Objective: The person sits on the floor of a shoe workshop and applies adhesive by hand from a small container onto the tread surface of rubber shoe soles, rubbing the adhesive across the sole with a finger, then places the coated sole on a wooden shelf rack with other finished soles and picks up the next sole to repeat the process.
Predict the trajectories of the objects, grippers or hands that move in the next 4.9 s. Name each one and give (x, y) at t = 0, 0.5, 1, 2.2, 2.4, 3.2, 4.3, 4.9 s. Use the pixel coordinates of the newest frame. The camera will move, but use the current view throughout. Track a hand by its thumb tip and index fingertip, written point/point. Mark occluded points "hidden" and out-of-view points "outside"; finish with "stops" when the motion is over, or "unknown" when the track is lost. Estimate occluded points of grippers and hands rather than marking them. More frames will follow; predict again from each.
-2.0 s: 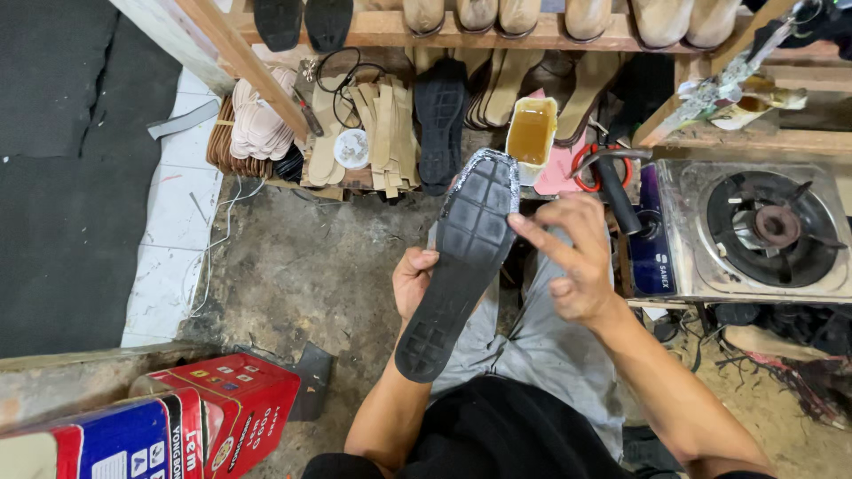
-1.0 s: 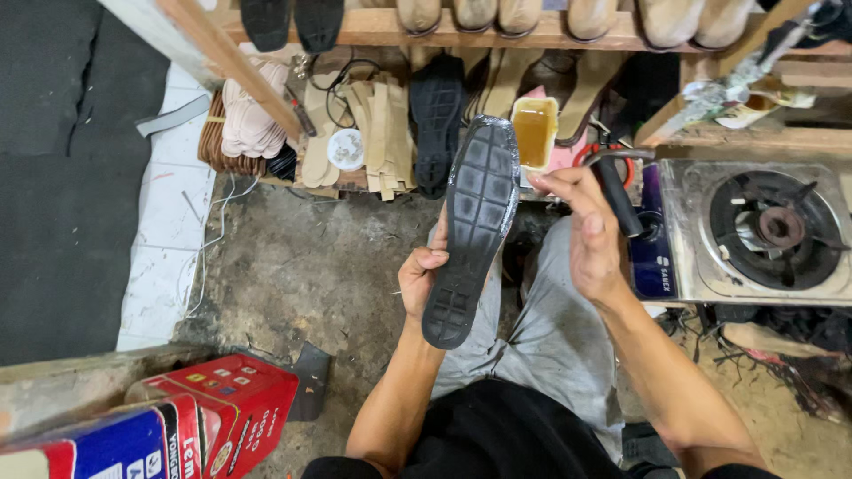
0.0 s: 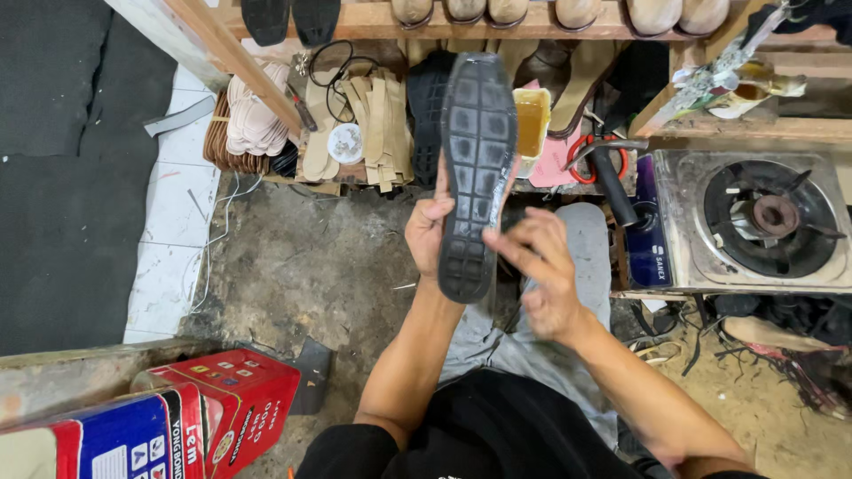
black rubber shoe sole: (474, 177) (401, 170) (381, 230) (431, 260) (433, 259) (429, 233) (451, 203) (446, 203)
left hand: (440, 208)/(456, 134) (401, 201)/(359, 130) (374, 253)/(348, 196) (380, 216)/(457, 178) (380, 212)/(459, 176) (398, 220)/(441, 187) (394, 195)/(469, 166) (387, 198)/(454, 158)
right hand: (531, 299)/(491, 239) (500, 308)/(473, 243) (496, 249)/(502, 185) (522, 286)/(478, 236) (498, 290)/(474, 230) (511, 151)/(524, 136) (515, 327)/(462, 282) (468, 335)/(448, 276)

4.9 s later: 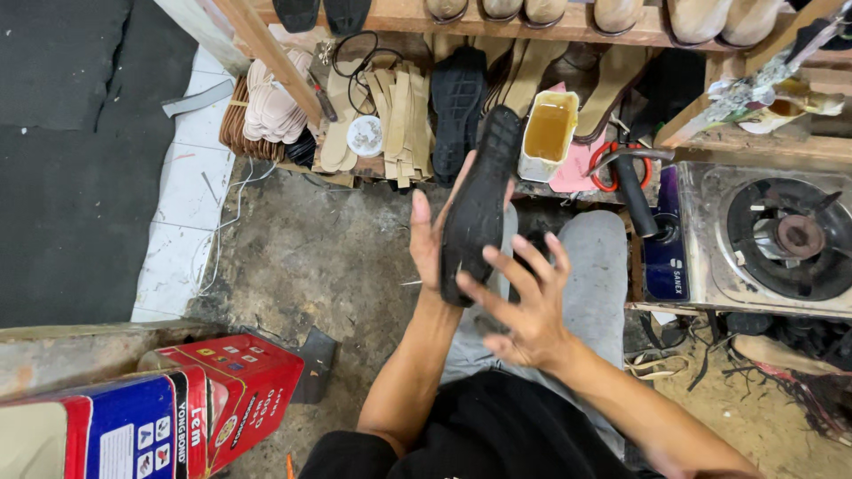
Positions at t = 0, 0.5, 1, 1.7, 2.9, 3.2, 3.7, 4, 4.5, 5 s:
black rubber shoe sole: (478, 206) (478, 218) (375, 58) outside (399, 10) stops
black rubber shoe sole: (457, 112) (457, 112) (457, 112) (457, 112) (448, 145) (422, 246) (472, 202) (493, 190) (475, 177) (414, 179)
left hand: (409, 195)/(478, 158) (415, 201)/(480, 166) (314, 48)/(358, 8) (371, 9)/outside (451, 162)/(402, 139) (367, 186)/(405, 173) (436, 194)/(487, 167) (457, 180)/(511, 145) (439, 175)/(480, 128) (428, 210)/(379, 150)
right hand: (484, 338)/(465, 278) (464, 282)/(478, 213) (577, 252)/(559, 225) (587, 259)/(571, 239) (557, 221)/(576, 189) (526, 164)/(546, 131) (587, 232)/(535, 206) (586, 282)/(526, 223) (547, 313)/(513, 242) (546, 328)/(504, 266)

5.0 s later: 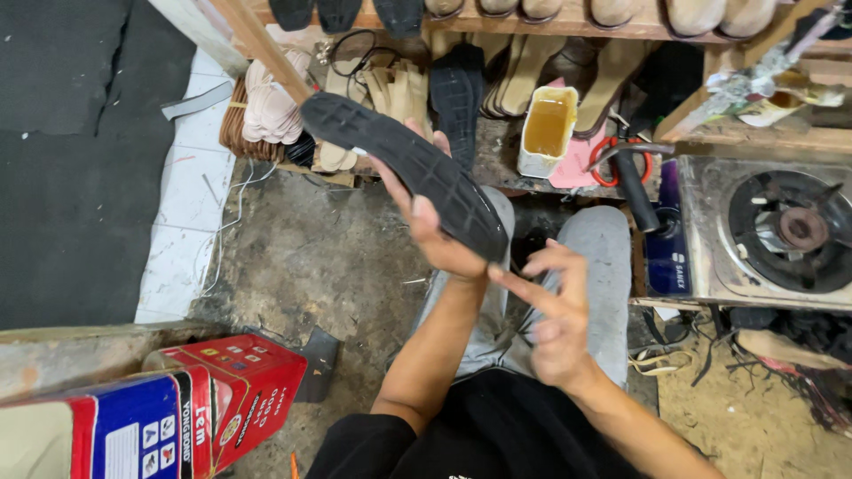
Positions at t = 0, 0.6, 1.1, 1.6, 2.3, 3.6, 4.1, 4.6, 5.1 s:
black rubber shoe sole: (413, 176) (452, 254) (448, 259) (462, 262) (454, 245) (487, 188) (458, 173) (416, 200) (439, 267)
left hand: (427, 206)/(378, 147) (418, 246)/(451, 218) (402, 255)/(454, 174) (418, 255)/(466, 230) (424, 218)/(462, 202) (442, 220)/(474, 152) (428, 204)/(436, 128) (411, 220)/(405, 171) (420, 230)/(459, 188)
right hand: (547, 323)/(503, 262) (537, 146)/(551, 121) (617, 203)/(540, 175) (581, 287)/(513, 231) (542, 239)/(505, 218) (551, 312)/(493, 264) (532, 319)/(494, 256) (527, 260)/(538, 186) (530, 158)/(546, 139)

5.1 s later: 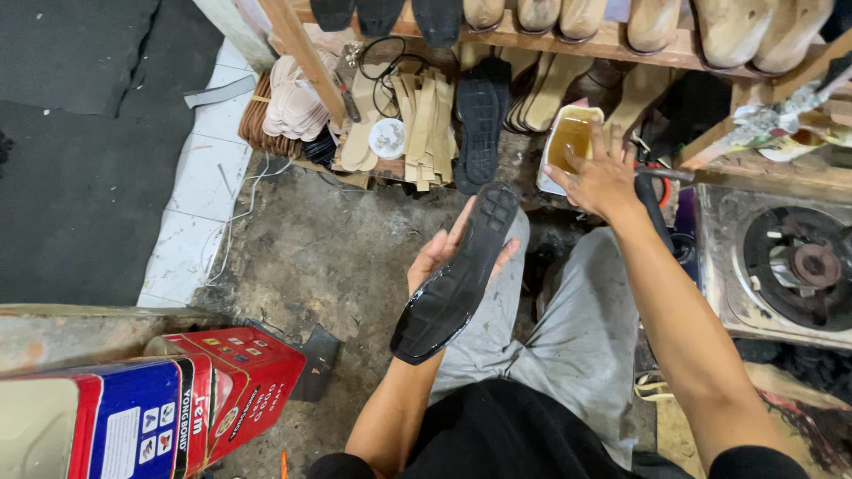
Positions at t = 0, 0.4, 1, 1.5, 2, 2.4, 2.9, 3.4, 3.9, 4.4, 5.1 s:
black rubber shoe sole: (455, 274) (464, 270) (493, 274) (480, 263) (469, 241) (508, 228) (516, 221) (489, 213) (507, 208) (509, 210) (508, 13)
left hand: (442, 235)/(481, 198) (429, 227)/(493, 197) (436, 230)/(510, 197) (436, 221)/(493, 191) (430, 227)/(475, 194) (454, 231)/(507, 183) (457, 215)/(508, 167) (440, 204)/(480, 164) (461, 217)/(508, 168) (467, 212)/(497, 165) outside
right hand: (549, 174)/(565, 157) (640, 218)/(576, 195) (636, 279)/(561, 217) (575, 311)/(508, 279) (557, 167)/(575, 165) (602, 258)/(541, 209) (572, 279)/(535, 215) (568, 159)/(572, 148) (618, 144)/(569, 137) (544, 312)/(487, 273) (635, 281)/(611, 246)

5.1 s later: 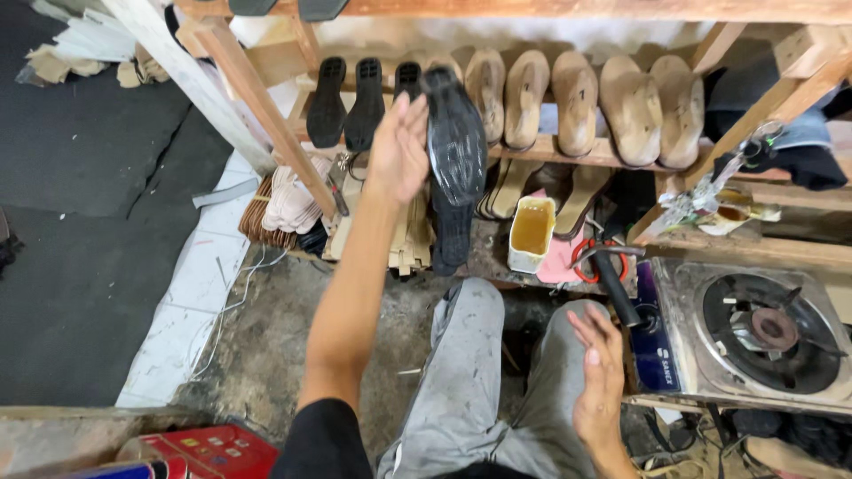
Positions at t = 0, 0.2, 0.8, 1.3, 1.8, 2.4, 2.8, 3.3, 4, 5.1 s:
black rubber shoe sole: (454, 137) (452, 85) (450, 56) (471, 61) (439, 79) (439, 79) hidden hidden hidden hidden
black rubber shoe sole: (453, 233) (453, 233) (453, 233) (453, 233) (450, 212) (414, 342) (437, 322) (487, 269) (430, 250) (456, 341)
left hand: (400, 98)/(415, 90) (420, 22)/(441, 28) outside (460, 26)/(450, 21) (468, 257)/(445, 233) (370, 287)/(399, 273) (405, 297)/(442, 285) (452, 264)/(498, 233) (441, 290)/(415, 230) (428, 344)/(480, 298)
right hand: (598, 350)/(575, 317) (605, 356)/(584, 329) (618, 358)/(603, 336) (611, 359)/(600, 336) (585, 352)/(580, 329) (522, 268)/(538, 236) (530, 258)/(542, 232) (570, 351)/(517, 300) (547, 406)/(499, 345) (613, 311)/(536, 281)

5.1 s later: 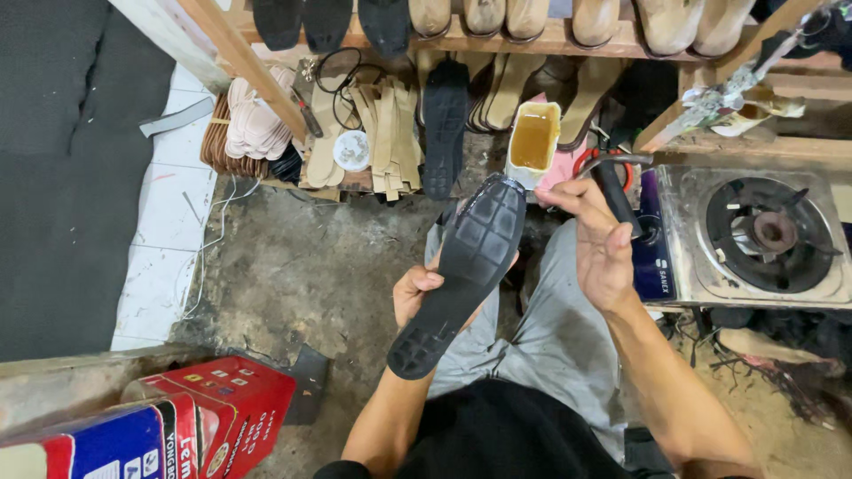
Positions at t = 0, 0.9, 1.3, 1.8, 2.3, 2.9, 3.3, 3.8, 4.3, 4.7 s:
black rubber shoe sole: (461, 274) (467, 260) (453, 251) (455, 235) (492, 208) (486, 201) (438, 187) (375, 208) (450, 280) (445, 281)
left hand: (429, 277)/(483, 224) (438, 258)/(470, 213) (426, 234)/(459, 208) (425, 254)/(451, 197) (451, 239)/(477, 176) (453, 234)/(474, 166) (436, 226)/(413, 148) (448, 264)/(374, 213) (410, 236)/(464, 212) (393, 235)/(459, 202)
right hand: (634, 231)/(543, 200) (558, 319)/(508, 258) (529, 304)/(494, 261) (530, 169)/(540, 164) (567, 305)/(500, 262) (563, 325)/(508, 261) (529, 339)/(499, 273) (550, 295)/(513, 253) (518, 163)/(529, 136) (568, 197)/(541, 195)

